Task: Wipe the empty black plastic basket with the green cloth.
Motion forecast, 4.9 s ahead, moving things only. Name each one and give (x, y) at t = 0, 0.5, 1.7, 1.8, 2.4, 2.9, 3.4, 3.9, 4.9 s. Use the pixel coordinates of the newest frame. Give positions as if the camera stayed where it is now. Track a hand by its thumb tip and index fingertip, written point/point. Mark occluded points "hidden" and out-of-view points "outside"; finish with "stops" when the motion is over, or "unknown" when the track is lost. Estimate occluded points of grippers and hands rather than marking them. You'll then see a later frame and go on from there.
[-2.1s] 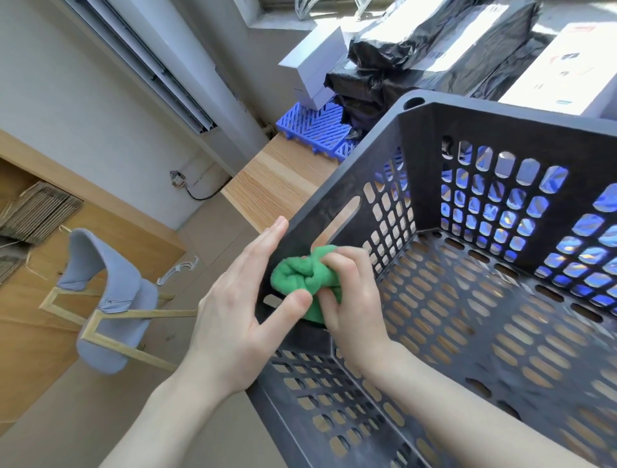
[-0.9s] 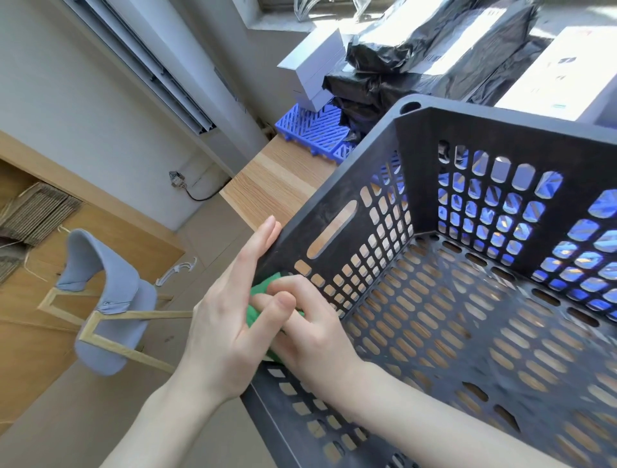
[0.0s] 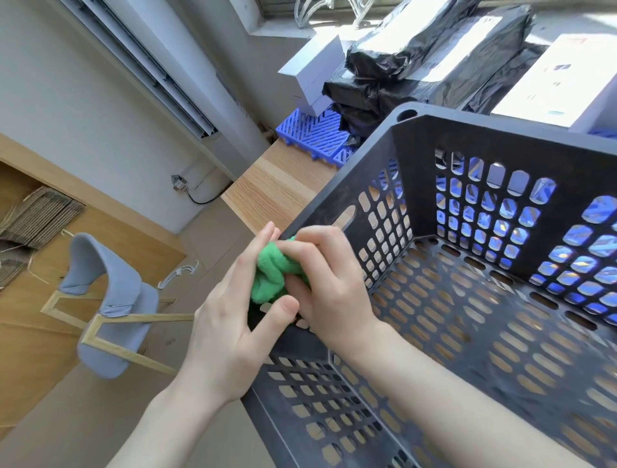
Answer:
green cloth with black trim: (276, 272) (301, 266) (391, 242) (398, 249) (508, 218) (469, 182) (443, 141) (456, 224) (523, 201)
left hand: (291, 292)/(273, 222) (296, 295)/(276, 222) (301, 324)/(273, 218) (289, 327)/(261, 213) (341, 222)/(314, 125) (383, 172)/(408, 81) (377, 163)/(422, 74) (378, 161)/(434, 104) (374, 165)/(436, 102)
right hand: (298, 251)/(288, 241) (323, 254)/(309, 249) (417, 253)/(403, 231) (409, 253)/(403, 245) (510, 211)/(497, 211) (473, 173)/(462, 170) (432, 150)/(427, 136) (432, 235)/(430, 227) (519, 204)/(500, 191)

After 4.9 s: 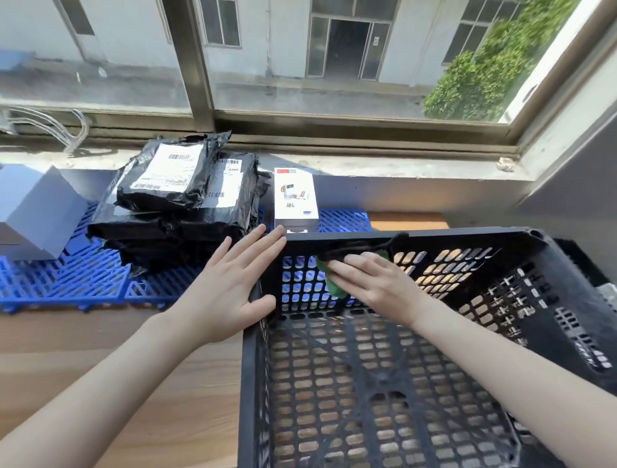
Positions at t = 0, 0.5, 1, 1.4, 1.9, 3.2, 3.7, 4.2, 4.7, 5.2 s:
green cloth with black trim: (349, 270) (332, 318) (356, 270) (341, 279) (328, 309) (361, 308) (405, 258) (376, 299) (389, 296) (417, 273)
left hand: (273, 293)/(288, 234) (272, 291)/(287, 237) (273, 292)/(286, 237) (272, 292)/(287, 236) (276, 292)/(290, 238) (348, 282)/(348, 226) (351, 282)/(349, 226) (347, 283)/(347, 227) (348, 284)/(349, 228) (352, 280)/(352, 228)
right hand: (350, 273)/(333, 269) (336, 320)/(329, 319) (357, 272)/(347, 272) (342, 282)/(332, 282) (329, 314)/(330, 318) (357, 308)/(355, 313) (402, 256)/(396, 257) (381, 296)/(374, 298) (389, 295)/(383, 301) (419, 266)/(414, 266)

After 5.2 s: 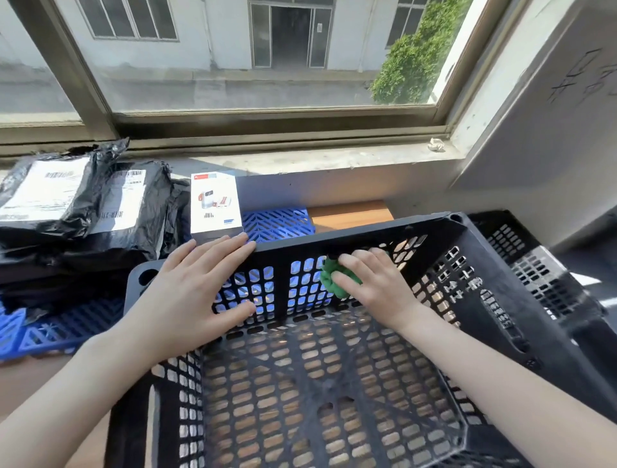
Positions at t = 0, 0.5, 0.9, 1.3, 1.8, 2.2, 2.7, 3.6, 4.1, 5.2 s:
green cloth with black trim: (341, 276) (338, 309) (346, 288) (358, 264) (347, 311) (362, 291) (371, 272) (379, 286) (402, 257) (393, 280)
left hand: (255, 302)/(255, 240) (282, 291)/(287, 235) (281, 289)/(288, 236) (278, 288)/(288, 235) (276, 286)/(286, 236) (278, 286)/(286, 236) (280, 287)/(288, 236) stops
right hand: (342, 268)/(338, 269) (338, 308)/(333, 310) (350, 285)/(343, 290) (367, 253)/(359, 256) (352, 304)/(348, 309) (372, 285)/(364, 288) (384, 259)/(377, 261) (388, 283)/(378, 279) (419, 246)/(409, 244) (412, 269)/(405, 274)

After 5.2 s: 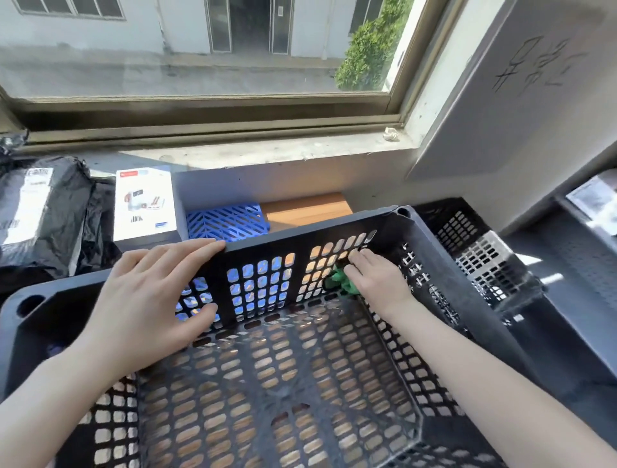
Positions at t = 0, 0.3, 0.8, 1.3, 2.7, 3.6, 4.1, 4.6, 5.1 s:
green cloth with black trim: (345, 279) (372, 241) (343, 284) (332, 298) (246, 343) (234, 350) (270, 343) (259, 354) (260, 360)
left hand: (211, 306)/(219, 246) (211, 308)/(220, 248) (215, 303)/(221, 245) (212, 302)/(221, 245) (244, 312)/(236, 311) (238, 305)/(233, 289) (248, 329)/(255, 280) (231, 278)/(261, 308) (237, 354)/(251, 295)
right hand: (364, 265)/(357, 271) (387, 227)/(382, 232) (359, 271)/(356, 278) (356, 316)/(344, 299) (235, 379)/(282, 316) (234, 370)/(297, 307) (290, 348)/(303, 317) (286, 373)/(289, 335) (329, 333)/(294, 316)

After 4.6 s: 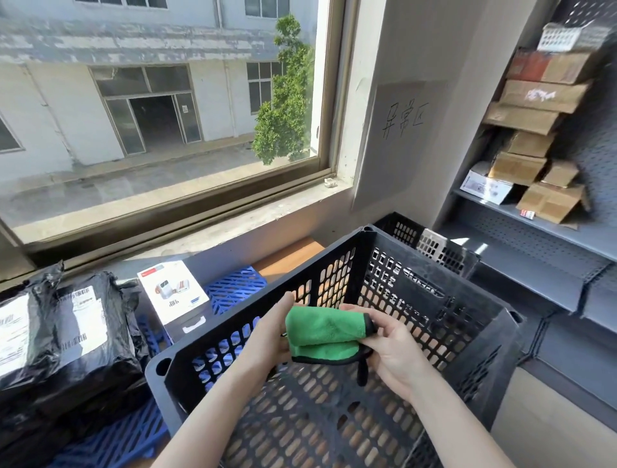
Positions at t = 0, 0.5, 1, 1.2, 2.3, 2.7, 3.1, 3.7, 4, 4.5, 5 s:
green cloth with black trim: (328, 335) (332, 334) (372, 294) (392, 269) hidden hidden (377, 253) (368, 316) (372, 297) (386, 273) (372, 315)
left hand: (293, 295)/(314, 311) (320, 332)/(307, 303) (340, 284)/(339, 260) (346, 264)/(354, 244) (352, 263)/(369, 226) (355, 256)/(370, 228) (354, 254)/(371, 233) (351, 256)/(369, 232) (352, 262)/(368, 235) stops
right hand: (350, 336)/(341, 316) (366, 297)/(338, 304) (378, 307)/(382, 286) (404, 294)/(403, 263) (372, 302)/(362, 289) (365, 318)/(358, 313) (383, 260)/(379, 254) (379, 352)/(367, 330) (384, 301)/(382, 301) (399, 280)/(393, 279) (382, 344)/(365, 325)

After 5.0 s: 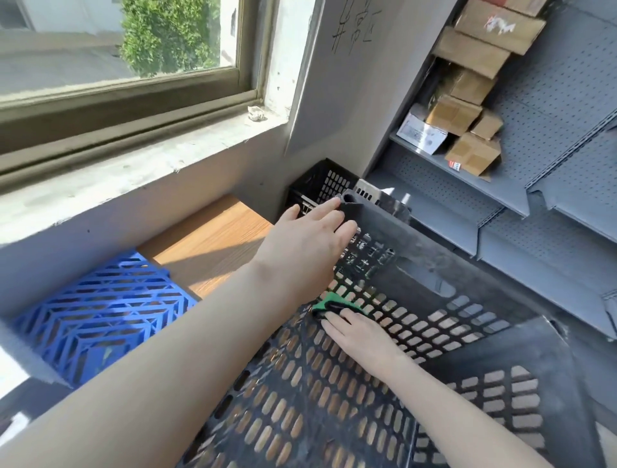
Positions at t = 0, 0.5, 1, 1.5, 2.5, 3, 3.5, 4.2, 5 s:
green cloth with black trim: (335, 308) (337, 276) (404, 274) (381, 249) (378, 250) (514, 336) (370, 250) (496, 338) (409, 378)
left hand: (332, 257)/(357, 212) (333, 242)/(362, 192) (338, 254)/(370, 207) (333, 253)/(363, 197) (331, 252)/(364, 206) (333, 255)/(363, 215) (327, 256)/(344, 228) (332, 254)/(352, 222) (330, 252)/(351, 224)
right hand: (350, 345)/(328, 324) (352, 272)/(339, 267) (429, 273)/(409, 268) (398, 235)/(379, 229) (396, 235)/(375, 227) (565, 330)/(518, 322) (383, 226)/(367, 226) (521, 332)/(502, 331) (416, 369)/(411, 365)

